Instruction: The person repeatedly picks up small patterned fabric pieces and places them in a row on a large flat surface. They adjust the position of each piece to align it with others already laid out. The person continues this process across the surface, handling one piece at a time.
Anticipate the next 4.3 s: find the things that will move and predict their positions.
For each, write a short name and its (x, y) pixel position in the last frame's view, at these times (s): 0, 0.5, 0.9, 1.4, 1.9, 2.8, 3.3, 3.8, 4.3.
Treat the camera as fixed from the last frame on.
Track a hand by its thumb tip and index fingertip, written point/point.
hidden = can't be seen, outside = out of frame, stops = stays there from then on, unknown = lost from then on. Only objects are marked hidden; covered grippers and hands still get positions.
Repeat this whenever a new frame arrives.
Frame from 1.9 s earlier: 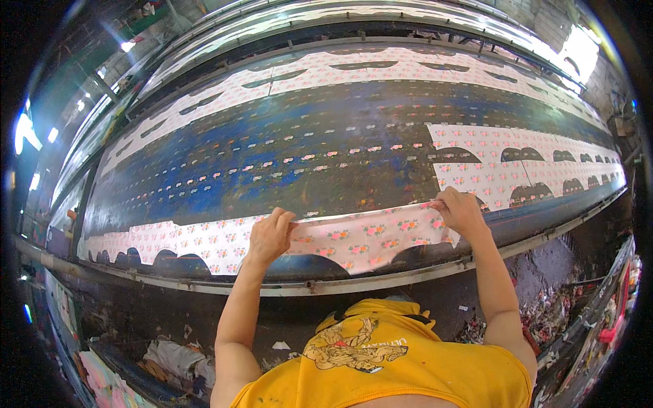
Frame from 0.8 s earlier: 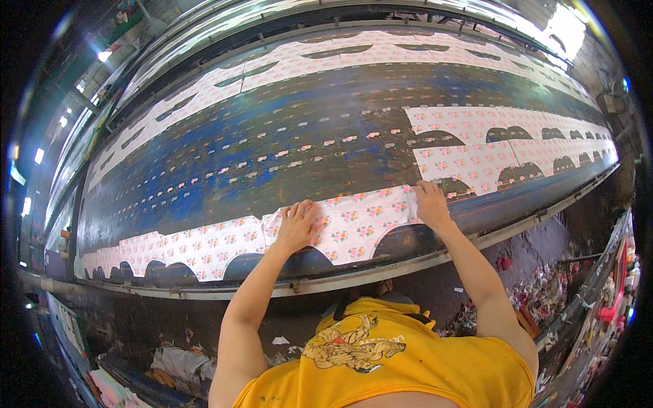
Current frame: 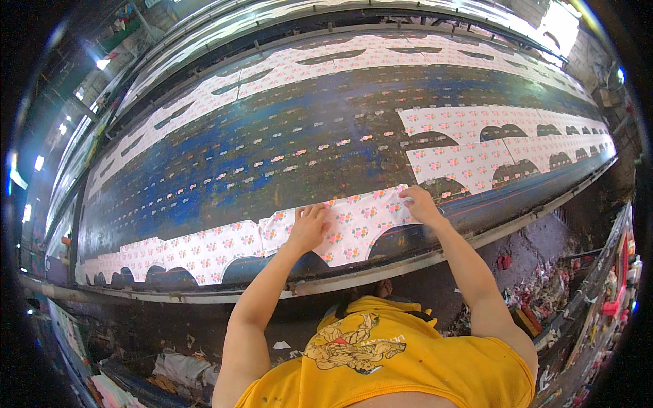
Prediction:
floral underwear fabric panel: (468, 165) (468, 165) (468, 165) (468, 165) (468, 165) (470, 165) (497, 153) (463, 126) (454, 126)
left hand: (328, 226)/(328, 211) (331, 232)/(329, 208) (334, 229)/(333, 206) (395, 201)/(394, 184) (431, 164)/(428, 153) (423, 155)/(421, 154) (444, 150)/(441, 148) (418, 122)/(412, 122) (410, 114)/(402, 115)
right hand: (404, 204)/(402, 193) (413, 203)/(409, 192) (394, 207)/(391, 195) (457, 180)/(455, 171) (482, 152)/(479, 146) (485, 149)/(486, 146) (513, 145)/(514, 141) (477, 114)/(480, 114) (468, 111)/(471, 110)

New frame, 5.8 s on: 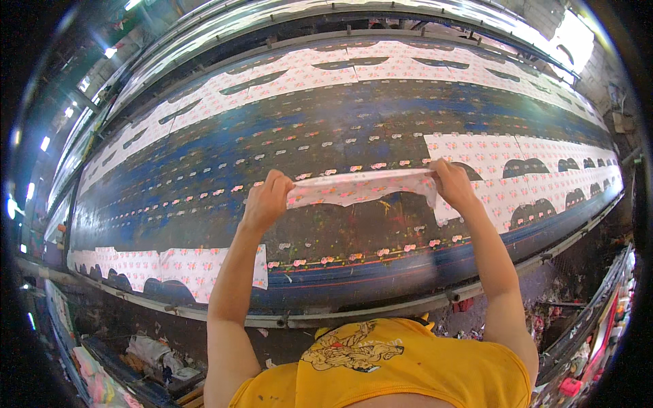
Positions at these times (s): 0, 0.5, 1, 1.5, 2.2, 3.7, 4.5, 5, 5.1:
floral underwear fabric panel: (359, 186) (350, 282) (347, 259) stops
floral underwear fabric panel: (497, 201) (497, 201) (497, 201) (497, 201) (497, 201) (516, 201) (480, 159) stops
left hand: (290, 187)/(287, 185) (291, 255)/(283, 253) (295, 238)/(289, 235) (316, 258)/(309, 233) (404, 226)/(401, 211) (464, 185)/(465, 185) (437, 142)/(429, 143) stops
right hand: (430, 175)/(433, 167) (418, 240)/(426, 232) (404, 220)/(412, 213) (394, 248)/(399, 222) (482, 209)/(483, 195) (538, 183)/(541, 181) (501, 142)/(503, 142) (496, 141)/(497, 140) (495, 141)/(497, 139)

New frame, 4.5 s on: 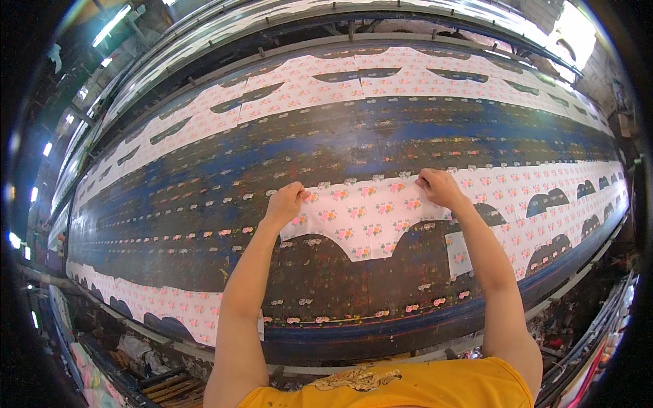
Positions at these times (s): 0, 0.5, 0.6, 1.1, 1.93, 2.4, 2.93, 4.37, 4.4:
floral underwear fabric panel: (364, 215) (363, 211) (363, 212) (363, 211) (356, 327) (351, 327) (351, 313) (341, 316) (341, 316)
floral underwear fabric panel: (513, 243) (513, 243) (513, 243) (513, 243) (513, 243) (513, 243) (513, 243) (499, 249) (499, 249)
left hand: (308, 192)/(300, 194) (307, 188)/(301, 186) (307, 189)/(301, 187) (305, 198)/(303, 193) (276, 301)/(261, 300) (294, 300)/(281, 296) (302, 297)/(296, 279) (452, 232)/(453, 226) (451, 233)/(452, 227)
right hand: (419, 181)/(424, 180) (414, 178)/(419, 175) (414, 178)/(418, 175) (415, 179)/(419, 177) (449, 295)/(460, 291) (414, 286)/(424, 282) (415, 281)/(419, 269) (524, 218)/(526, 215) (524, 218)/(526, 215)

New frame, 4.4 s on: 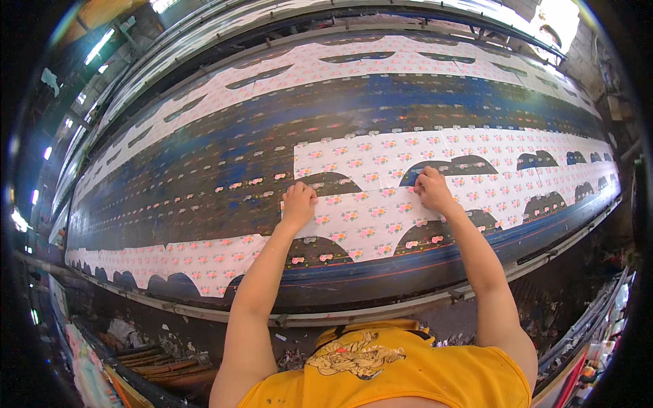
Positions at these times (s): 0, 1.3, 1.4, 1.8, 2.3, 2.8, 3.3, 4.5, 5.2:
floral underwear fabric panel: (366, 219) (370, 160) (370, 159) (372, 159) (372, 158) (375, 154) (367, 248) (364, 249) (356, 248)
floral underwear fabric panel: (368, 160) hidden hidden hidden hidden (374, 161) (367, 250) hidden hidden
left hand: (314, 201)/(313, 196) (317, 149)/(313, 148) (319, 148)/(314, 146) (320, 145)/(316, 142) (318, 146)/(317, 145) (318, 152)/(316, 150) (279, 233)/(273, 234) (318, 249)/(316, 228) (438, 207)/(437, 192)
right hand: (417, 188)/(420, 185) (419, 136)/(425, 134) (417, 135)/(424, 134) (417, 135)/(421, 132) (417, 138)/(420, 134) (429, 144)/(429, 138) (454, 225)/(463, 220) (430, 234)/(436, 210) (514, 187)/(512, 177)

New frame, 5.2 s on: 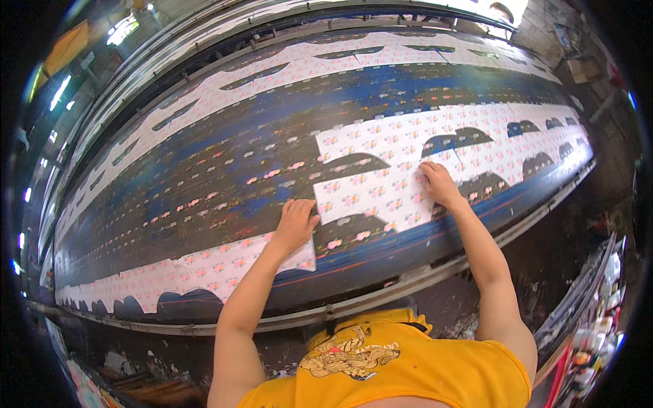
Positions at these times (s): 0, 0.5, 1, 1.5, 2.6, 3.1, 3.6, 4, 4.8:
floral underwear fabric panel: (393, 196) (398, 192) (400, 193) (425, 191) (391, 138) (393, 138) (406, 129) (439, 174) (399, 225)
floral underwear fabric panel: (390, 140) (390, 140) (390, 140) (390, 140) hidden hidden (393, 147) (411, 187) hidden
left hand: (317, 219)/(314, 203) (335, 187)/(333, 182) (335, 186)/(332, 185) (344, 186)/(345, 184) (334, 136)/(330, 134) (334, 136)/(333, 136) (341, 137)/(337, 135) (331, 182)/(326, 183) (328, 219)/(320, 213)
right hand: (425, 178)/(421, 167) (430, 161)/(431, 155) (428, 162)/(430, 159) (457, 167)/(460, 161) (419, 118)/(423, 116) (419, 119)/(422, 116) (437, 118)/(442, 115) (473, 158)/(481, 156) (438, 177)/(445, 175)

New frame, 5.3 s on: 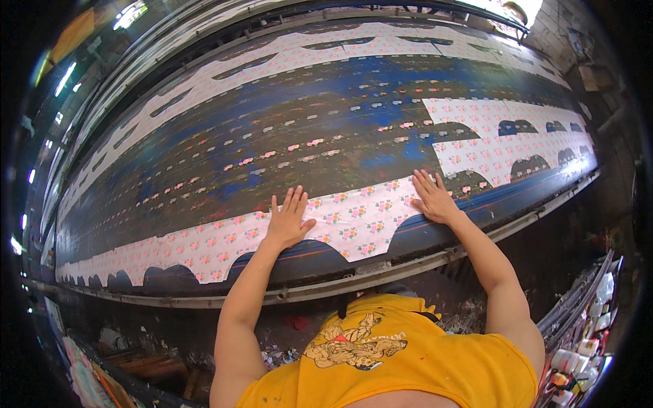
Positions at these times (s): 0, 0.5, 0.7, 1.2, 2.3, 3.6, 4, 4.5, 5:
floral underwear fabric panel: (491, 158) (491, 158) (491, 158) (486, 160) (523, 144) (474, 117) (483, 113) (531, 145) (490, 183)
floral underwear fabric panel: (477, 115) (477, 115) (477, 115) (477, 115) (477, 115) hidden (475, 121) (518, 154) hidden
left hand: (315, 221)/(304, 195) (369, 200)/(358, 178) (414, 183)/(405, 163) (440, 151)/(438, 144) (466, 138)/(467, 136) (427, 108)/(424, 106) (439, 111)/(433, 109) (472, 146)/(470, 145) (437, 177)/(428, 175)
right hand: (413, 201)/(415, 178) (464, 174)/(465, 164) (486, 159)/(485, 153) (500, 140)/(500, 137) (529, 132)/(531, 130) (487, 105)/(488, 104) (497, 107)/(499, 105) (539, 141)/(542, 140) (502, 161)/(504, 158)

